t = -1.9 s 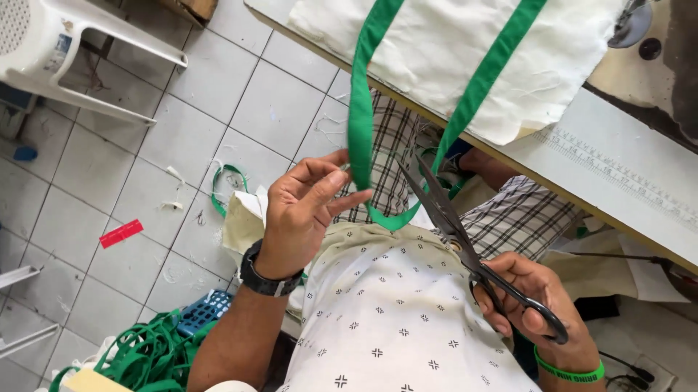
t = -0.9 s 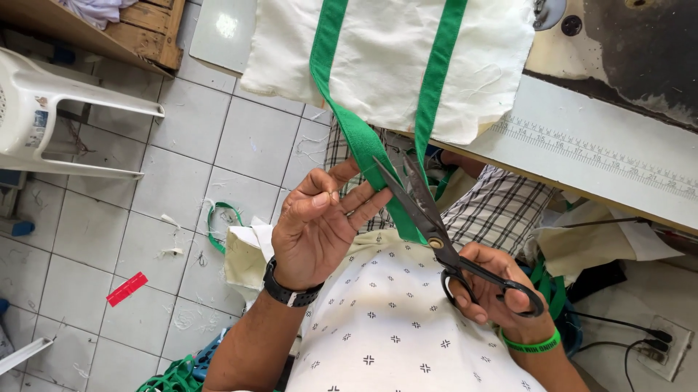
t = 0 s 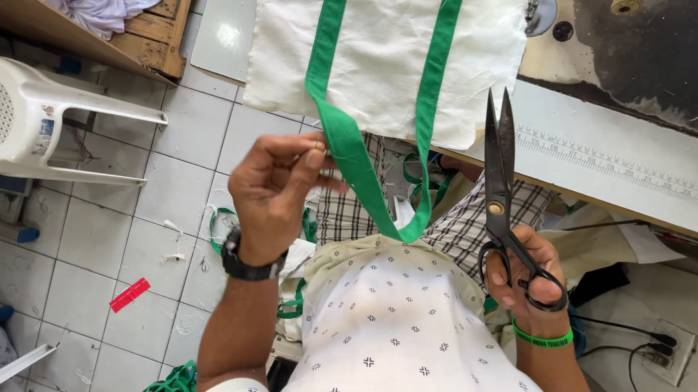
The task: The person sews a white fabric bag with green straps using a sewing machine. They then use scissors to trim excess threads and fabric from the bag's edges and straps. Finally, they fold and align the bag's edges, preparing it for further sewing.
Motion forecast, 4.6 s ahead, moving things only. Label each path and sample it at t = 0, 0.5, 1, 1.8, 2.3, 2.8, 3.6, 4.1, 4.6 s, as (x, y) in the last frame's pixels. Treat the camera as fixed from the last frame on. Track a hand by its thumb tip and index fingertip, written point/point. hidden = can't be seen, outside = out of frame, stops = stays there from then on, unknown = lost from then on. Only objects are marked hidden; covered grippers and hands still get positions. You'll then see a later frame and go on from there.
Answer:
black tailor scissors: (497, 211) (522, 222) (523, 202) (503, 179) (504, 180) (498, 176) (618, 113) (669, 45) (644, 44)
white bag with green straps: (384, 52) (379, 20) outside outside outside outside outside outside outside
right hand: (548, 290)/(509, 232) (561, 299)/(536, 243) (568, 269)/(541, 218) (541, 243)/(526, 202) (539, 242)/(527, 203) (535, 242)/(522, 200) (597, 192)/(616, 167) (633, 120)/(651, 95) (614, 112)/(626, 87)

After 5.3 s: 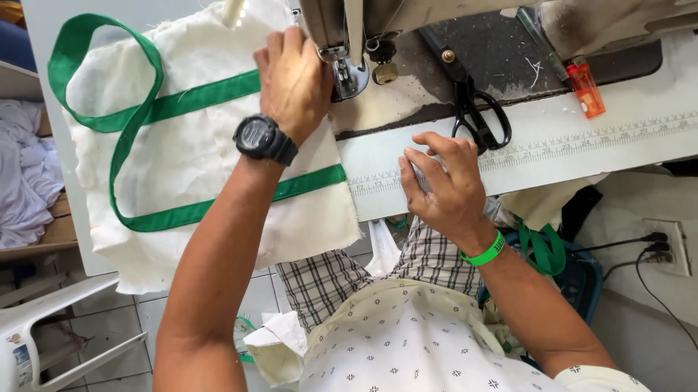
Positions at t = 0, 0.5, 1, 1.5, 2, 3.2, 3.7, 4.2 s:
white bag with green straps: (207, 147) (207, 147) (207, 147) (207, 147) (207, 147) (231, 124) (238, 124) (231, 123)
left hand: (326, 65)/(317, 56) (307, 27)/(304, 29) (336, 86)/(332, 86) (341, 87)/(336, 79) (326, 71)/(315, 77) (355, 130)/(329, 51) (363, 119)/(332, 62) (355, 127)/(327, 54)
right hand: (402, 161)/(407, 155) (403, 160)/(409, 155) (400, 159)/(405, 156) (400, 159)/(405, 157) (401, 159)/(405, 158) (397, 160)/(402, 158) (388, 164)/(397, 159) (399, 169)/(406, 162)

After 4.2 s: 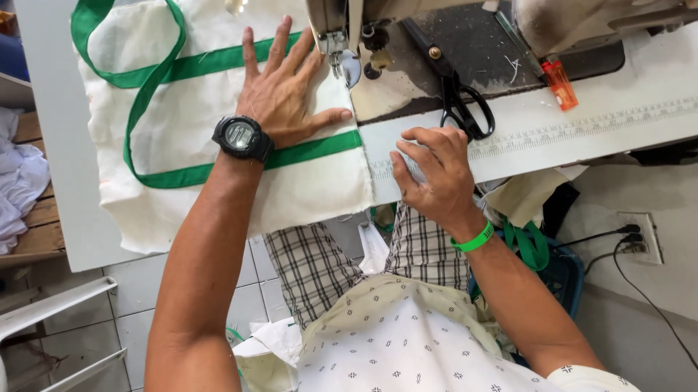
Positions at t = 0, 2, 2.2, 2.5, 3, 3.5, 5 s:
long white fabric strip: hidden (537, 314) (548, 304) (542, 304) (519, 302) (408, 338) (331, 325)
left hand: (351, 116)/(323, 48) (309, 152)/(291, 115) (318, 155)/(289, 110) (335, 193)/(334, 181) (526, 323)/(531, 301) (434, 367)/(430, 334) (147, 361)/(161, 314)
right hand: (395, 154)/(401, 146) (580, 329)/(583, 337) (620, 326)/(626, 329) unknown

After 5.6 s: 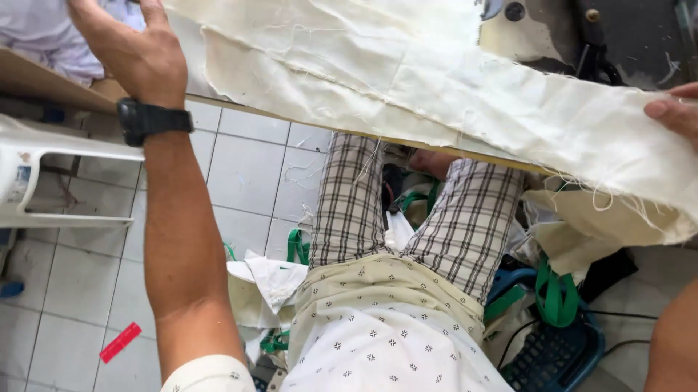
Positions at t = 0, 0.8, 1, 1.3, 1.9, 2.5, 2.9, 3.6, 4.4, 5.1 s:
black tailor scissors: (592, 24) (592, 24) (592, 24) (592, 24) (592, 24) (592, 24) (592, 24) (588, 1) (576, 114) (421, 40)
long white fabric strip: (447, 89) (448, 77) (448, 77) (448, 77) (451, 66) (449, 65) (437, 87) stops
left hand: outside (107, 131)/(72, 87) (356, 124)/(331, 86) (252, 124)/(273, 109) (298, 12)/(296, 11) (319, 43)/(316, 17) (344, 10)/(337, 10) outside/(339, 2) outside outside
right hand: (643, 102)/(664, 96) (461, 130)/(478, 115) (436, 121)/(449, 109) (438, 121)/(447, 112) (413, 83)/(412, 76) (421, 84)/(422, 76) (597, 63)/(601, 42) (593, 53)/(606, 25) (607, 197)/(646, 139) (449, 113)/(461, 69)

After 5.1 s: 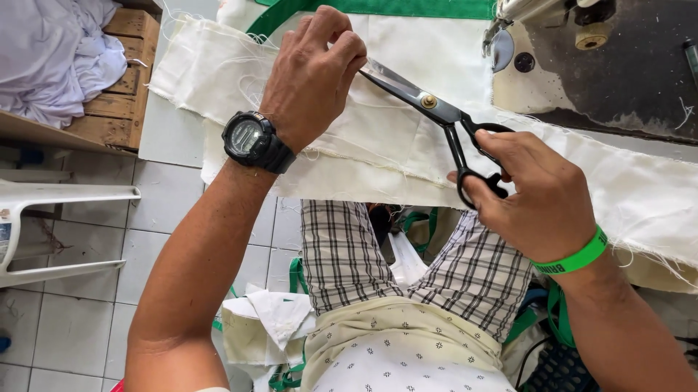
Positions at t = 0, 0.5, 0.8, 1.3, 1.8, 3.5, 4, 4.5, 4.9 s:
black tailor scissors: (433, 105) (450, 111) (433, 99) (499, 129) (512, 188) (405, 87) (306, 44) (318, 31) (274, 35)
left hand: (360, 53)/(353, 56) (358, 50)/(357, 55) (358, 50)/(359, 55) (372, 103)/(374, 86) (289, 17)/(300, 22) (209, 28)/(197, 27) unknown
right hand: (467, 178)/(480, 137) (470, 190)/(499, 146) (464, 174)/(479, 136) (525, 215)/(552, 174) (547, 273)/(566, 227) (437, 179)/(468, 121) (349, 125)/(365, 76) (351, 114)/(374, 68) (320, 113)/(333, 59)

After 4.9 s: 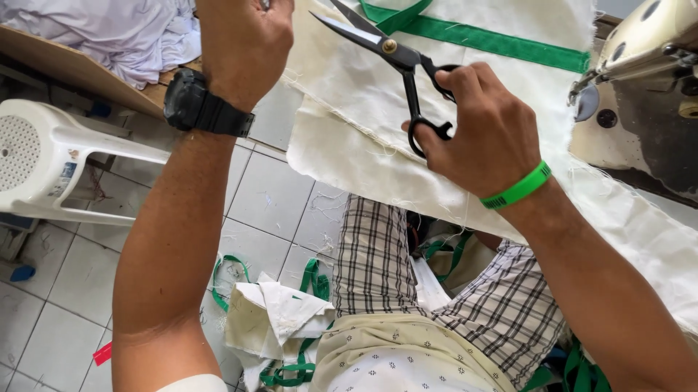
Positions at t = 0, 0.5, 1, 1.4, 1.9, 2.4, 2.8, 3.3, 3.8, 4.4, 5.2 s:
black tailor scissors: (392, 48) (349, 21) (405, 24) (417, 113) (356, 105) (382, 87) (486, 103) (615, 196) outside outside outside
long white fabric strip: (502, 169) (502, 169) (502, 169) (502, 169) (502, 169) (502, 169) (502, 169) (506, 169) (537, 163) (500, 162) (580, 200)
left hand: outside/(250, 12) outside/(249, 13) (210, 26)/(206, 37) (290, 116)/(279, 91) (286, 92)/(275, 95) (154, 83)/(130, 63) (176, 111)/(161, 101) (322, 37)/(314, 25) (554, 250)/(565, 217) (477, 159)/(476, 91) (514, 235)/(546, 186)
right hand: (413, 124)/(444, 79) (380, 91)/(398, 53) (420, 105)/(457, 54) (470, 189)/(485, 131) (418, 152)/(411, 116) (438, 141)/(442, 104) (531, 190)/(557, 130) (638, 292)/(677, 244) outside (678, 379)/outside outside

